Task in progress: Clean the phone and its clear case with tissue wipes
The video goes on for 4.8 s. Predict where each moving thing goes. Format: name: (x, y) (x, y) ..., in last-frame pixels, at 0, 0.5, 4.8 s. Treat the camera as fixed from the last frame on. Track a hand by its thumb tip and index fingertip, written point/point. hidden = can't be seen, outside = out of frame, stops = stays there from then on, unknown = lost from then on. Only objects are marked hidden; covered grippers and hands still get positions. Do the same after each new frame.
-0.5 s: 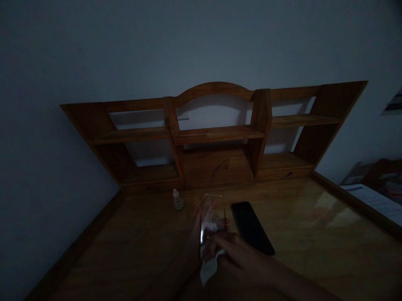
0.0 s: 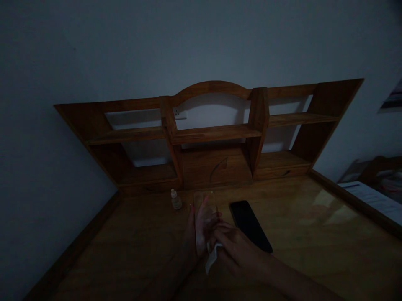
white tissue wipe: (212, 254) (215, 246) (212, 214)
right hand: (222, 250)/(212, 251) (223, 244)/(214, 242) (221, 229)/(212, 213)

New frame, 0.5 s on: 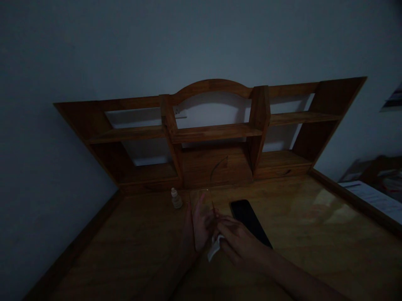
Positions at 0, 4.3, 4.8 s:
clear phone case: (203, 220) (207, 225) (211, 225)
white tissue wipe: (215, 245) (212, 213) (215, 207)
left hand: (193, 203)/(205, 195) (195, 204)/(204, 198) (200, 206)/(213, 203)
right hand: (223, 243)/(214, 241) (221, 228)/(212, 212) (226, 221)/(217, 204)

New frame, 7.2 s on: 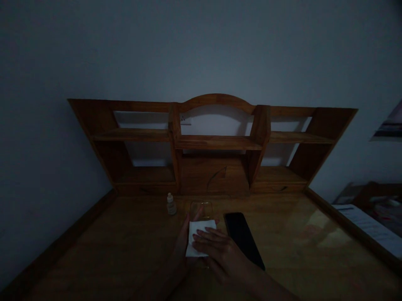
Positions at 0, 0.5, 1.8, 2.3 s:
white tissue wipe: (200, 238) (200, 240) (197, 250) (197, 255)
right hand: (209, 260)/(193, 248) (210, 263)/(192, 250) (206, 266)/(191, 262) (205, 265)/(191, 268)

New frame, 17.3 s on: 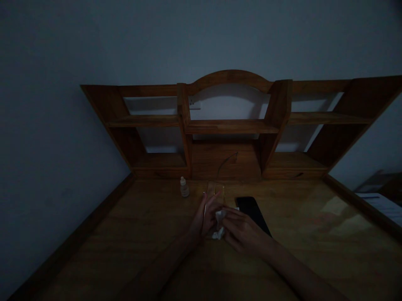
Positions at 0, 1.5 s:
white tissue wipe: (220, 223) (230, 202)
right hand: (227, 233)/(219, 231) (233, 218)/(222, 212)

